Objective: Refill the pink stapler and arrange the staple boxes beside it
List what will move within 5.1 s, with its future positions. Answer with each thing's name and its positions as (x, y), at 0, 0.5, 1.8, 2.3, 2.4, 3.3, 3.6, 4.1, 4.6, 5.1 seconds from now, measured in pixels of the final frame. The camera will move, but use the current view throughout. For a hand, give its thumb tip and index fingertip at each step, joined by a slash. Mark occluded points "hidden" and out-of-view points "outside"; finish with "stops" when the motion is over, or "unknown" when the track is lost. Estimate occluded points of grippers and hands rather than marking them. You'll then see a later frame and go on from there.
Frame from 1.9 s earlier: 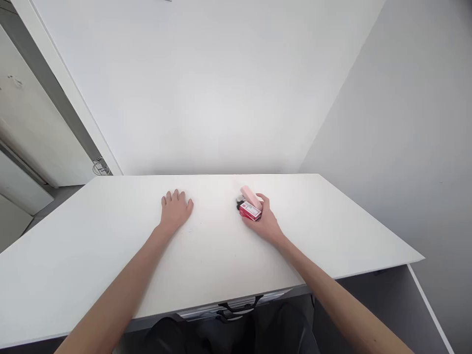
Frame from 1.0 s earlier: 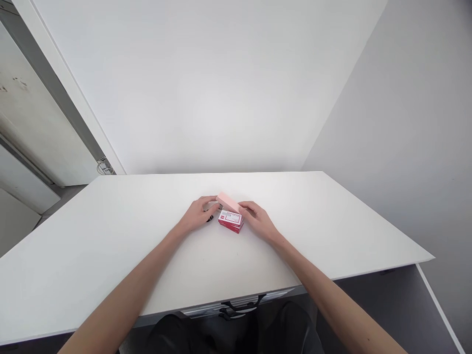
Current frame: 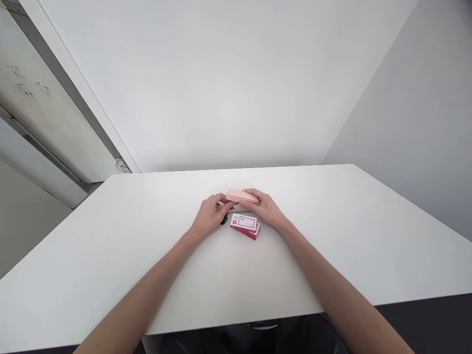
red and white staple box: (244, 221) (244, 221) (244, 221) (244, 221) (244, 221) (194, 181) (181, 184) (176, 189) (135, 221) (127, 238)
red and white staple box: (246, 228) (246, 228) (246, 228) (246, 228) (246, 228) (199, 180) (186, 185) (181, 190) (145, 210) (135, 219)
red and white staple box: (246, 233) (246, 233) (246, 233) (246, 233) (246, 233) (204, 178) (189, 184) (184, 189) (175, 206) (175, 206)
left hand: (234, 202)/(233, 205) (236, 203)/(235, 204) (226, 204)/(231, 203) (233, 209)/(233, 207) (236, 213)/(238, 207) (203, 182)/(197, 176) (185, 185)/(180, 185) (181, 191)/(174, 189) (145, 211)/(140, 210) (210, 238)/(213, 215)
right hand: (242, 202)/(239, 195) (242, 197)/(239, 190) (241, 198)/(236, 191) (247, 192)/(246, 185) (247, 191)/(246, 184) (246, 192)/(246, 186) (248, 192)/(247, 186) (248, 192)/(247, 187) (249, 195)/(247, 190) (249, 197)/(247, 192)

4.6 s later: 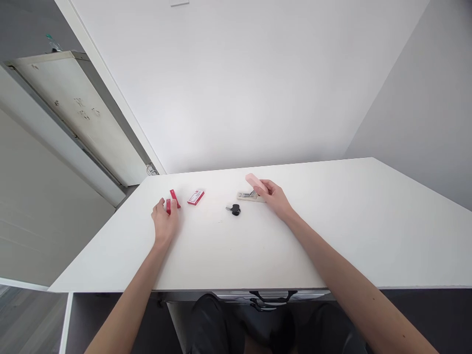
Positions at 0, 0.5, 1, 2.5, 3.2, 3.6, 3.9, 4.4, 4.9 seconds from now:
pink stapler: (254, 191) (255, 191) (254, 192) (260, 190) (259, 190) (252, 192) (245, 193) (245, 192) (230, 197)
red and white staple box: (196, 197) (196, 197) (196, 197) (196, 197) (204, 199) (216, 205) (216, 204) (213, 203) (198, 192)
black-headed keys: (235, 209) (235, 209) (215, 206) (179, 211) stops
left hand: (174, 201)/(170, 201) (224, 221)/(226, 204) (220, 212)/(219, 200) (187, 207)/(170, 196) (201, 207)/(204, 199) (213, 212)/(217, 204) (213, 211)/(215, 203) (211, 208)/(211, 202) (198, 200)/(194, 192)
right hand: (256, 187)/(255, 184) (255, 188)/(255, 185) (256, 188)/(255, 185) (257, 188)/(256, 185) (257, 186)/(255, 184) (252, 190)/(250, 187) (246, 194)/(242, 188) (249, 192)/(247, 187) (245, 198)/(236, 185)

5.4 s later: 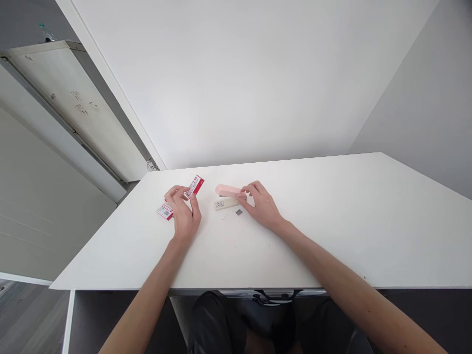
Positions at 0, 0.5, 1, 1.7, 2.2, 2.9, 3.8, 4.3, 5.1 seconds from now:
pink stapler: (229, 197) (220, 194) (220, 194) (220, 194) (210, 192) (197, 199) stops
red and white staple box: (194, 187) (198, 187) (199, 187) (239, 210) (252, 198) (238, 187) (239, 188) (251, 200) (250, 205)
small strip of metal staples: (239, 212) (239, 212) (239, 210) (245, 195) (249, 190) (257, 181) (256, 186) (252, 191) (245, 199)
left hand: (194, 196)/(191, 189) (195, 198)/(194, 191) (197, 198)/(195, 191) (233, 215)/(234, 209) (247, 199)/(245, 190) (235, 192)/(228, 184) (242, 194)/(231, 182) (249, 204)/(242, 190) (239, 197)/(239, 191)
right hand: (242, 198)/(240, 193) (240, 205)/(236, 206) (235, 212)/(232, 211) (245, 194)/(248, 199) (260, 177)/(260, 182) (253, 180)/(250, 185) (251, 182)/(247, 190) (256, 177)/(255, 184) (243, 197)/(242, 199)

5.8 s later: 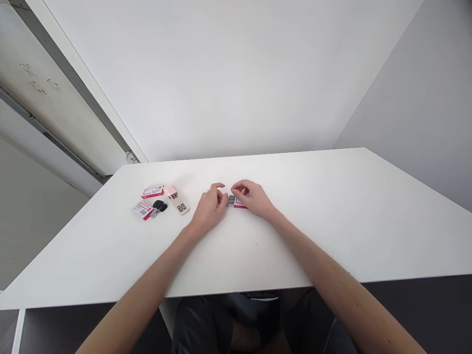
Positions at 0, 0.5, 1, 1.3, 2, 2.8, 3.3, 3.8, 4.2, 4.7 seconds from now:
red and white staple box: (239, 202) (240, 204) (242, 205) (220, 191) (185, 191) stops
left hand: (227, 194)/(227, 188) (233, 201)/(234, 189) (243, 212)/(245, 202) (224, 196)/(219, 188) (219, 195)/(206, 183) (233, 206)/(236, 193) stops
right hand: (234, 191)/(233, 193) (240, 190)/(232, 192) (239, 182)/(233, 185) (246, 177)/(244, 179) (244, 180)/(243, 181) (241, 188)/(238, 189) stops

